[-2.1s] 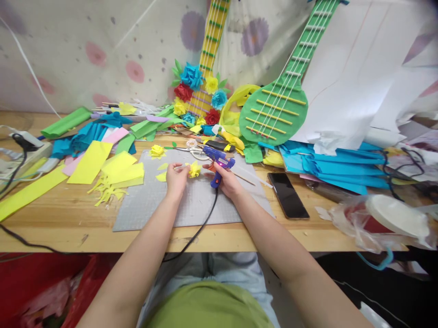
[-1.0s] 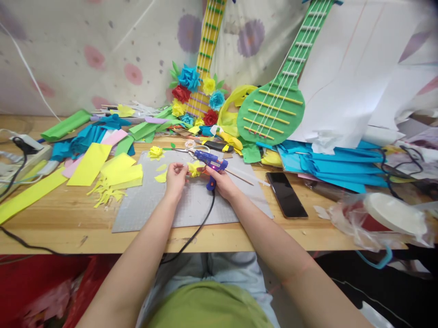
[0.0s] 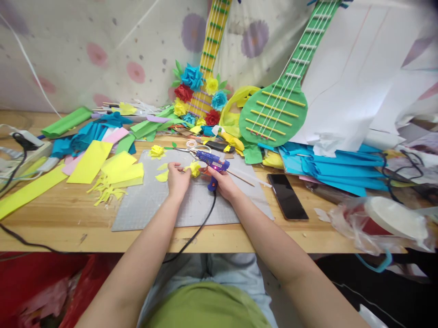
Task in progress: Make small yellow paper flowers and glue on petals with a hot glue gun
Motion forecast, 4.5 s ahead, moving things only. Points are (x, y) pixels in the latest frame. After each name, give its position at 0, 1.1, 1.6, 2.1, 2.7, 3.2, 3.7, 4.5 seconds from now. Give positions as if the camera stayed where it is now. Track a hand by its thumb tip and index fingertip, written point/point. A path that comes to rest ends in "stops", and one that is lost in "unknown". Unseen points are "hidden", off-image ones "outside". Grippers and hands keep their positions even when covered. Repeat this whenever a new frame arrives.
blue hot glue gun: (212, 163) (218, 161) (221, 160) (221, 159) (223, 159) (225, 159) (225, 158) (231, 157)
left hand: (189, 170)/(180, 165) (184, 177)/(185, 162) (187, 181)/(192, 162) (187, 180)/(191, 161) (198, 175)/(184, 152) (190, 171)/(177, 153) (191, 168)/(182, 154) (162, 171)/(159, 169)
right hand: (208, 168)/(205, 168) (213, 164)/(210, 165) (216, 162)/(213, 162) (216, 161)/(214, 162) (218, 160)/(216, 163) (219, 160)/(216, 163) (219, 159)/(217, 163) (225, 158)/(223, 160)

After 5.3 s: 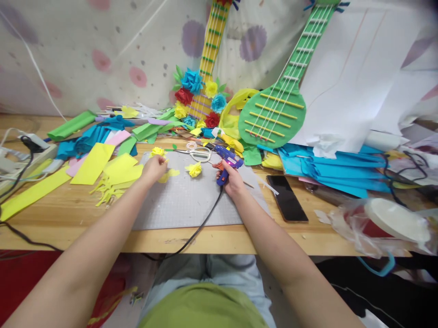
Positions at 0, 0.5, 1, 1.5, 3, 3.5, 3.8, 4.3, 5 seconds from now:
blue hot glue gun: (228, 159) (228, 159) (222, 161) (222, 160) (223, 160) (215, 166) (211, 169) stops
left hand: (167, 165)/(165, 164) (177, 164)/(174, 164) (176, 161)/(170, 161) (175, 162)/(176, 159) (176, 164)/(178, 162) (182, 165)/(176, 164) (183, 166)/(180, 167) (185, 167)/(180, 167) (188, 168)/(183, 168)
right hand: (223, 160)/(220, 163) (222, 161)/(218, 164) (217, 164)/(213, 167) (216, 164)/(213, 168) (217, 163)/(213, 168) (209, 169)/(210, 176) (206, 174)/(208, 180) (204, 175)/(204, 178) (204, 174)/(208, 181)

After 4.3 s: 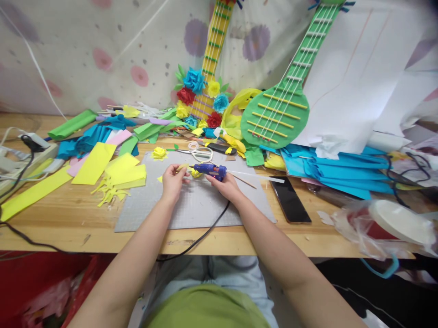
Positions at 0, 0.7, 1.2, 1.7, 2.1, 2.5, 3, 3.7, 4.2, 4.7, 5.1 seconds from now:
blue hot glue gun: (211, 170) (213, 170) (225, 163) (225, 164) (226, 163) stops
yellow paper petal: (183, 168) (185, 168) (184, 169) (189, 169) (192, 168) (190, 169) hidden hidden hidden hidden hidden
left hand: (187, 168)/(183, 167) (190, 168)/(185, 169) (187, 168)/(185, 167) (191, 169)/(193, 169) (191, 171)/(195, 171) (185, 176)/(191, 165) (187, 177)/(193, 157) (189, 179)/(194, 157) (159, 163)/(154, 154) (168, 169)/(164, 170) (173, 171)/(170, 171)
right hand: (207, 176)/(207, 178) (207, 175)/(211, 181) (218, 165)/(218, 175) (218, 165)/(218, 175) (219, 164)/(219, 174) (220, 164)/(219, 173) stops

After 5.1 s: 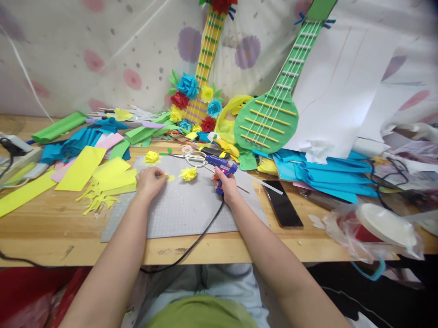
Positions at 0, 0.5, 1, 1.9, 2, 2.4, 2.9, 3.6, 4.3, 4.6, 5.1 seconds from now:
blue hot glue gun: (222, 167) (212, 172) (205, 176) (205, 175) (205, 175) (205, 175) (215, 170) (221, 166) stops
yellow paper petal: (168, 177) (169, 171) (178, 173) (179, 174) (179, 174) (180, 174) (177, 172) (178, 165) (188, 169) hidden hidden
left hand: (166, 176)/(163, 176) (170, 173)/(164, 165) (179, 175)/(169, 165) (180, 175)/(172, 165) (181, 175)/(173, 165) (182, 176)/(175, 166) (177, 173)/(171, 164) (180, 165)/(176, 152) (184, 172)/(190, 158) (186, 176)/(191, 161) (192, 183)/(191, 158)
right hand: (216, 168)/(214, 176) (205, 176)/(204, 180) (200, 182)/(203, 188) (200, 181)/(203, 187) (200, 181)/(203, 187) (200, 181)/(203, 186) (207, 174)/(209, 181) (214, 169)/(214, 177) stops

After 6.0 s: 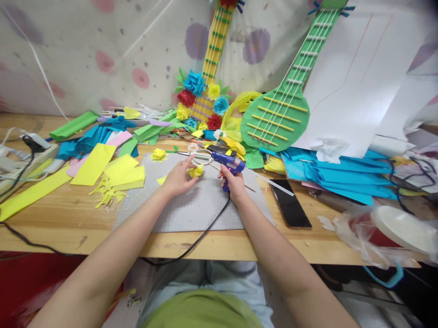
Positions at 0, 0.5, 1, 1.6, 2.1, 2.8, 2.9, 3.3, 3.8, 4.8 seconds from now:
blue hot glue gun: (229, 163) (229, 163) (231, 163) (231, 163) (231, 163) (219, 169) (216, 171) (213, 172) (212, 172) (226, 165)
yellow paper petal: hidden hidden hidden (176, 176) (177, 176) (183, 169) (184, 169) (186, 170) (187, 170) (181, 169)
left hand: (196, 178)/(196, 154) (183, 173)/(188, 151) (178, 173)/(173, 156) (167, 162)/(164, 163) (176, 175)/(173, 175) (188, 170)/(182, 168) (187, 170)/(182, 170) (189, 171)/(185, 171) (190, 172)/(186, 172) (186, 168)/(180, 170)
right hand: (221, 165)/(221, 174) (222, 165)/(220, 174) (225, 164)/(222, 171) (224, 164)/(221, 171) (225, 164)/(221, 171) (212, 174)/(214, 180) (210, 177)/(212, 181) (208, 179)/(210, 181) (209, 179)/(209, 181) (221, 168)/(219, 176)

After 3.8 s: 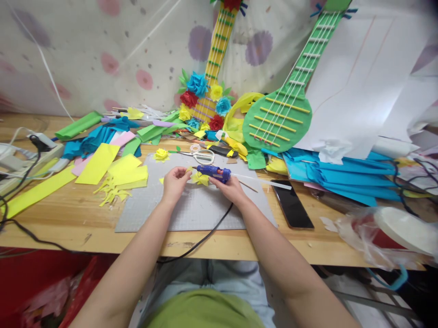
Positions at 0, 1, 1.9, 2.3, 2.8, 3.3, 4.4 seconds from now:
blue hot glue gun: (214, 172) (228, 165) (233, 163) (235, 162) stops
yellow paper petal: (190, 169) (184, 168) (194, 163) (197, 169) (199, 171) (200, 172) hidden
left hand: (193, 172)/(189, 172) (189, 168)/(182, 170) (191, 167)/(190, 161) (196, 173)/(198, 161) (195, 172)/(201, 160) (198, 176)/(202, 161) (204, 177)/(200, 166)
right hand: (211, 179)/(211, 181) (223, 168)/(221, 176) (229, 164)/(225, 172) stops

